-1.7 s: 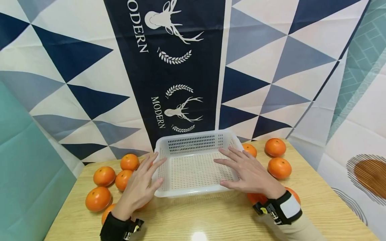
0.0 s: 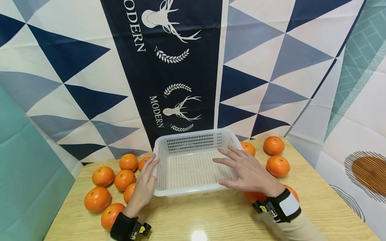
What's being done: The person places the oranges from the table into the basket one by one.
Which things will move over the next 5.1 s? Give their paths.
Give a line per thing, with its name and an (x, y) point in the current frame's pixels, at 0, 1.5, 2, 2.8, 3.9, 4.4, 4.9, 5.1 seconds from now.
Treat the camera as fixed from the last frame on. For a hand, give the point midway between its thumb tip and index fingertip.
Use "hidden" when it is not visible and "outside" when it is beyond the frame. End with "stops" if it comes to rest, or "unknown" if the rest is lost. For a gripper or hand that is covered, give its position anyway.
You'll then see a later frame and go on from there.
orange: (277, 166) (277, 166) (277, 166) (276, 166) (270, 148) (259, 136) (234, 128) (226, 129)
right hand: (223, 171) (280, 157) (277, 163) (278, 165) (271, 149) (261, 138) (236, 130) (227, 132)

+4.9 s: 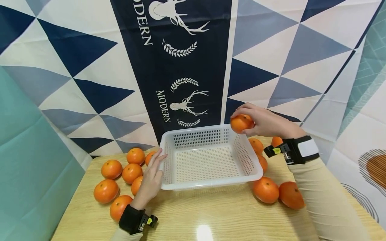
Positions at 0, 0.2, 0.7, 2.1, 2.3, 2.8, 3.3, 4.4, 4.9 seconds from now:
orange: (242, 124) (234, 125) (225, 127) (225, 146) stops
right hand: (244, 126) (235, 128) (227, 129) (227, 148) (227, 148) (226, 147) (226, 138) (253, 132) (270, 136)

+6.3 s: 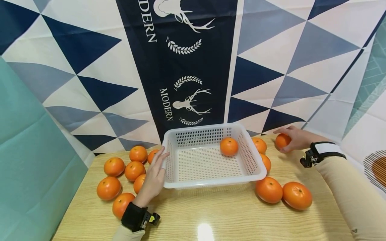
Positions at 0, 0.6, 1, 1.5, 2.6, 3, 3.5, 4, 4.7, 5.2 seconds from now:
orange: (285, 142) (285, 142) (284, 142) (279, 134) (257, 126) (248, 125) (234, 130) (222, 136) (214, 143) (212, 150)
right hand: (284, 143) (286, 144) (286, 144) (281, 138) (259, 129) (250, 129) (236, 135) (226, 141) (217, 149) (216, 155)

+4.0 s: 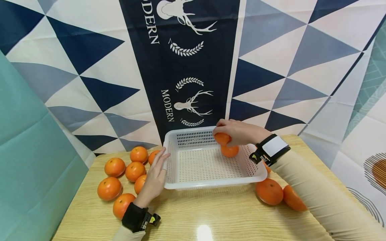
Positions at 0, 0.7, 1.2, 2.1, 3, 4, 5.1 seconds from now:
orange: (223, 137) (215, 145) (213, 151) (215, 157) stops
right hand: (227, 142) (218, 151) (217, 156) (219, 161) (218, 160) (217, 152) (249, 138)

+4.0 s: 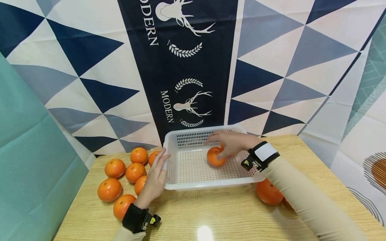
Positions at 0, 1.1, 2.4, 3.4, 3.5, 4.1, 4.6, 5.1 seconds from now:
orange: (259, 147) (259, 147) (259, 147) (258, 146) (258, 146) (258, 146) (261, 141) (262, 135)
right hand: (217, 152) (248, 138) (258, 141) (256, 149) (256, 150) (259, 150) (263, 142) (264, 135)

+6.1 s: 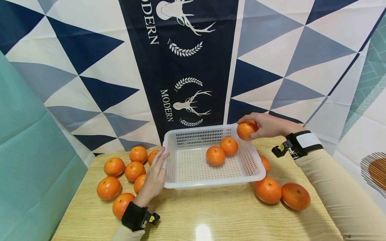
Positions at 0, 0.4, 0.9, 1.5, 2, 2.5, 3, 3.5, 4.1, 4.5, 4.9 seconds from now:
orange: (247, 130) (233, 134) (218, 139) (207, 150) (207, 160) (206, 166) (206, 171) stops
right hand: (250, 131) (236, 135) (219, 141) (209, 152) (210, 164) (211, 172) (214, 175) (216, 175) (215, 177) (211, 172) (211, 172)

